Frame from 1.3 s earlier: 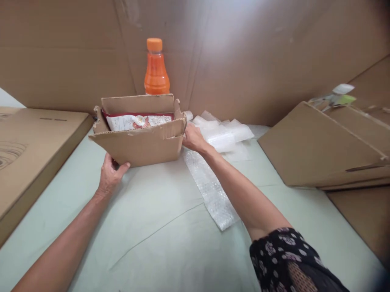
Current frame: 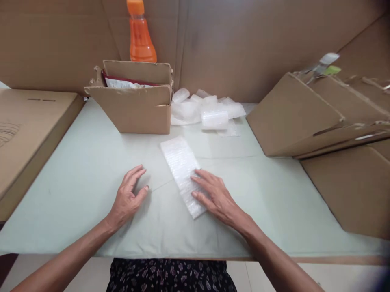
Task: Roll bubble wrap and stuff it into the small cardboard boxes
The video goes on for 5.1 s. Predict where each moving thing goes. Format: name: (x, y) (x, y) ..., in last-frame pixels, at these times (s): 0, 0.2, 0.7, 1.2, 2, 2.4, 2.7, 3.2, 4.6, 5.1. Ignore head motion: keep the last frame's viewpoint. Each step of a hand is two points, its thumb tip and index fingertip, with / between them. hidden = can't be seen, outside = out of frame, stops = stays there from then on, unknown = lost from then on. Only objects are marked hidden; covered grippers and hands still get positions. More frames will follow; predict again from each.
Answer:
bubble wrap strip: (185, 174) (178, 187) (175, 171) (178, 175) (174, 176) (174, 180) (176, 184) (177, 199) (183, 205) (206, 185)
left hand: (146, 186)/(147, 172) (155, 197)/(158, 182) (168, 179)/(173, 168) (163, 174)/(175, 166) (164, 200)/(168, 183) (167, 221)/(175, 202) (166, 210)/(170, 196) (163, 218)/(168, 202) (160, 183)/(160, 155) (122, 114)/(133, 83)
right hand: (197, 191)/(192, 176) (212, 198)/(204, 184) (189, 207)/(183, 193) (185, 217)/(179, 217) (190, 210)/(187, 197) (188, 214)/(176, 214) (189, 220)/(183, 213) (189, 220)/(184, 211) (185, 204)/(183, 205) (207, 190)/(208, 185)

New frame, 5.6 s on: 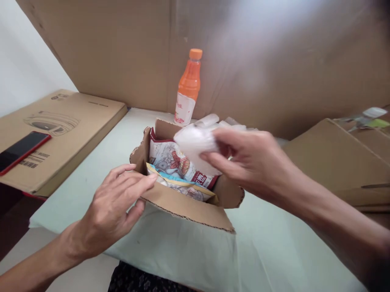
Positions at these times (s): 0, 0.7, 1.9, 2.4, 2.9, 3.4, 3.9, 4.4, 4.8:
small cardboard box with white snack bags: (183, 178) (181, 170) (151, 142) (117, 114) (88, 89) stops
small cardboard box with white carton: (332, 162) (332, 162) (332, 162) (332, 162) (332, 162) (332, 162) (373, 207) (363, 242) (212, 161)
bubble wrap strip: (196, 146) (174, 168) (174, 168) hidden hidden hidden hidden hidden hidden
left hand: (139, 190)/(160, 175) (131, 183)/(120, 160) (138, 183)/(107, 152) unknown
right hand: (206, 153)/(216, 159) (261, 188)/(258, 183) (175, 154)/(182, 139) (145, 157)/(143, 143) (144, 166)/(140, 162) (253, 173)/(250, 159) outside/(384, 230) outside (265, 197)/(246, 181)

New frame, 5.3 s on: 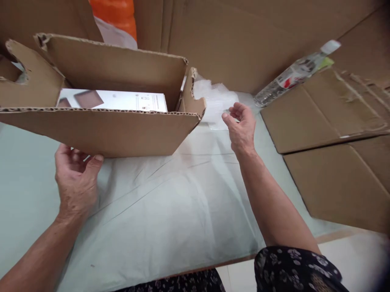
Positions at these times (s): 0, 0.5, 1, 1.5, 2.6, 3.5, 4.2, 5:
curled bubble wrap strip: (219, 109) (222, 137) (191, 179) (191, 179) (176, 210) (179, 192) (180, 189) (174, 210)
left hand: (106, 156)/(81, 139) (104, 157)/(81, 142) (98, 153)/(86, 142) (99, 161)/(83, 143) (144, 248)/(158, 233) (128, 266)/(147, 225) (162, 240)/(165, 214) (157, 234)/(161, 210)
right hand: (221, 113)/(230, 103) (218, 156)/(215, 149) (191, 165)/(188, 144) (173, 153)/(174, 131) (180, 219)/(171, 214) (191, 231)/(185, 232) (188, 235)/(179, 232) (190, 242)/(187, 227)

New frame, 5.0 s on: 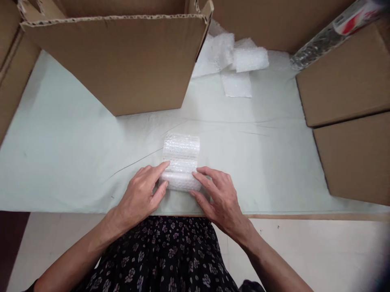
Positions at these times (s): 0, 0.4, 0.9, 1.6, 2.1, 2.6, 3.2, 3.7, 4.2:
small cardboard box with white carton: (125, 55) (125, 55) (125, 55) (131, 37) (127, 110) (121, 101) (128, 103) (134, 110) (191, 103)
curled bubble wrap strip: (181, 165) (177, 159) (176, 175) (240, 133) hidden hidden (191, 118) (189, 114) (189, 114)
left hand: (165, 180)/(169, 163) (161, 172)/(151, 148) (168, 176)/(157, 153) (91, 52)/(110, 42) (70, 146)/(74, 139) (76, 140)/(78, 129) (80, 140)/(70, 121) (91, 140)/(70, 114) (134, 161)/(108, 129)
right hand: (194, 189)/(191, 177) (191, 175)/(186, 167) (191, 184)/(188, 174) (243, 141)/(249, 136) unknown

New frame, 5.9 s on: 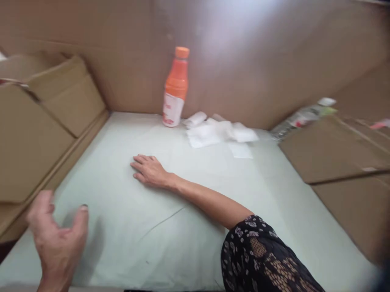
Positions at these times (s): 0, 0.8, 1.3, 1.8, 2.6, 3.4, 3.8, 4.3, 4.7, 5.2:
small cardboard box with red snack bags: (360, 211) outside outside (278, 206) (171, 134) (173, 127) (171, 124) (178, 127) stops
wide bubble wrap strip: (208, 133) (208, 133) (208, 133) (208, 133) (208, 133) (208, 133) (215, 136) (238, 201) (231, 199) (232, 214)
left hand: (106, 205)/(88, 183) (197, 209)/(199, 199) (206, 217)/(204, 199) (200, 227)/(199, 199) (149, 157)/(139, 148) (153, 149)/(147, 141) (151, 149)/(142, 138) (164, 174)/(157, 157) (219, 247)/(225, 229) (215, 250)/(222, 251)
right hand: (135, 175)/(130, 165) outside outside/(379, 269) unknown

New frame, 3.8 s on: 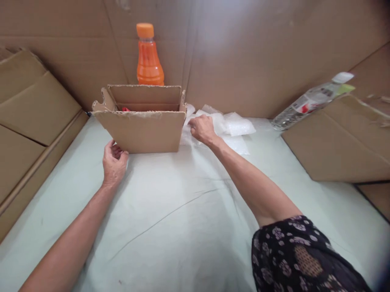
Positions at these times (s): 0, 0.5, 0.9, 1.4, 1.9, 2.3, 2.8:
wide bubble wrap strip: (201, 130) (214, 211) (212, 205) (211, 223) (209, 206) (212, 223) (212, 239)
left hand: (127, 151)/(116, 140) (136, 181)/(126, 162) (197, 261)/(205, 240) (191, 266)/(200, 266) (190, 215)/(190, 214) (193, 244)/(203, 234) (195, 254)/(205, 237)
right hand: (194, 130)/(189, 124) (220, 212)/(196, 211) (200, 189)/(195, 176) (218, 208)/(210, 192) (217, 236)/(208, 221) (220, 241)/(210, 230) (218, 248)/(209, 242)

